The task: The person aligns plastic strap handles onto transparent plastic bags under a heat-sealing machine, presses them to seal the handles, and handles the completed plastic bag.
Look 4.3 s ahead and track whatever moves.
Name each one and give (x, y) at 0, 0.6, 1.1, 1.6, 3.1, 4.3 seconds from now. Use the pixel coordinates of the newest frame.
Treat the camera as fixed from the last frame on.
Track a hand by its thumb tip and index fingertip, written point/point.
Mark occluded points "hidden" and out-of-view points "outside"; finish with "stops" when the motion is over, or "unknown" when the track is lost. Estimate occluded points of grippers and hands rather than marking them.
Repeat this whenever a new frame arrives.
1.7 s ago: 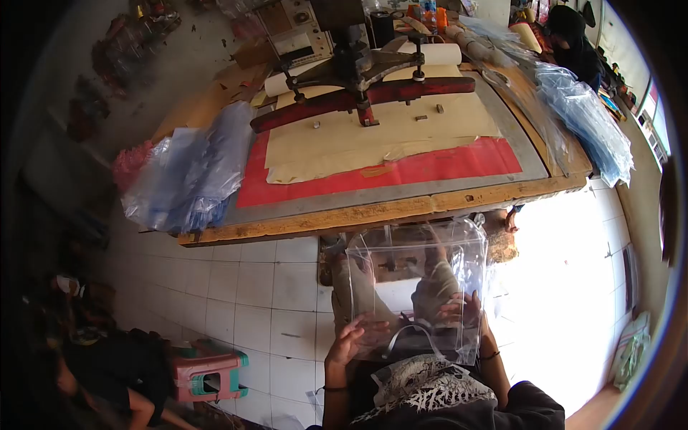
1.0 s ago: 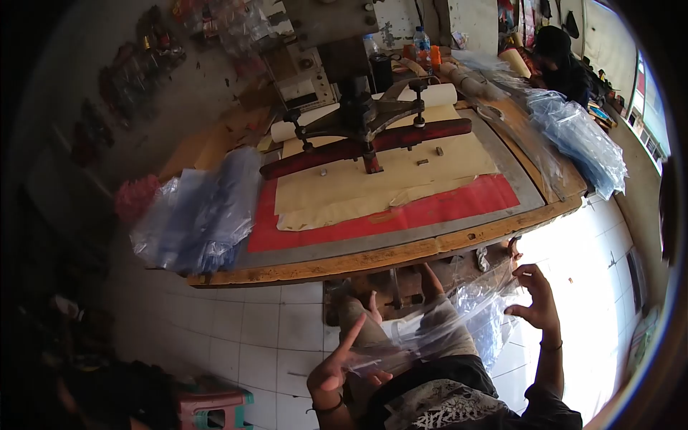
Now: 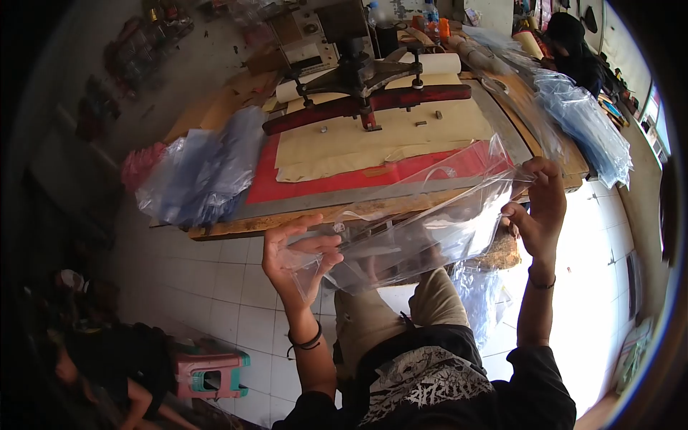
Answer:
transparent plastic bag with strap handle: (409, 224) (393, 255) (396, 245) (390, 267) (496, 189) (504, 204)
left hand: (342, 253)/(297, 221) (318, 257)/(320, 223) (315, 231)/(332, 237) (317, 213)/(325, 228) (456, 222)/(455, 214) (469, 233)/(470, 220)
right hand: (496, 209)/(520, 168) (492, 207)/(496, 167) (471, 205)/(471, 205) (465, 244)/(469, 245) (556, 270)/(550, 262) (553, 257)/(561, 246)

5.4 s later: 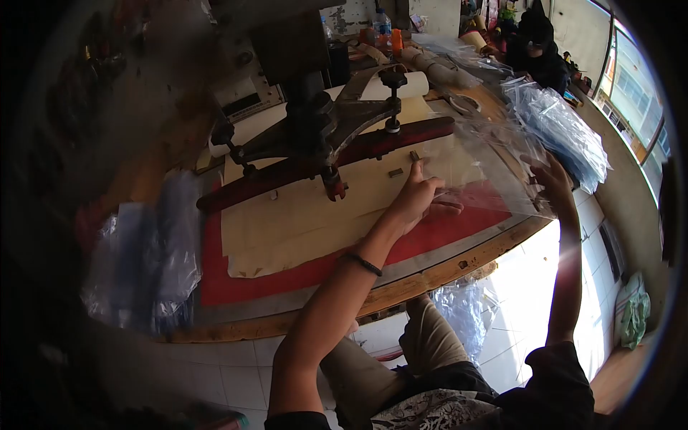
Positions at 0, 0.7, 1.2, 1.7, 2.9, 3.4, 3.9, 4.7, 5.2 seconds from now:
transparent plastic bag with strap handle: (489, 167) (452, 159) (444, 181) (439, 178) (419, 184) (402, 189) (395, 189) (383, 196) (367, 198)
left hand: (441, 181)/(437, 163) (397, 176)/(394, 168) (383, 189)/(375, 171) (386, 189)/(374, 174) (385, 196)/(354, 179) (328, 211)/(333, 205) (327, 195)/(333, 192) (319, 195)/(322, 189) (305, 207)/(287, 186)
right hand: (536, 168)/(535, 148) (491, 142)/(486, 135) (513, 134)/(512, 133) (543, 170)/(541, 163) (464, 143)/(460, 122) (456, 154)/(448, 122) (459, 171)/(448, 138) (437, 162)/(431, 134) (431, 166)/(426, 146)

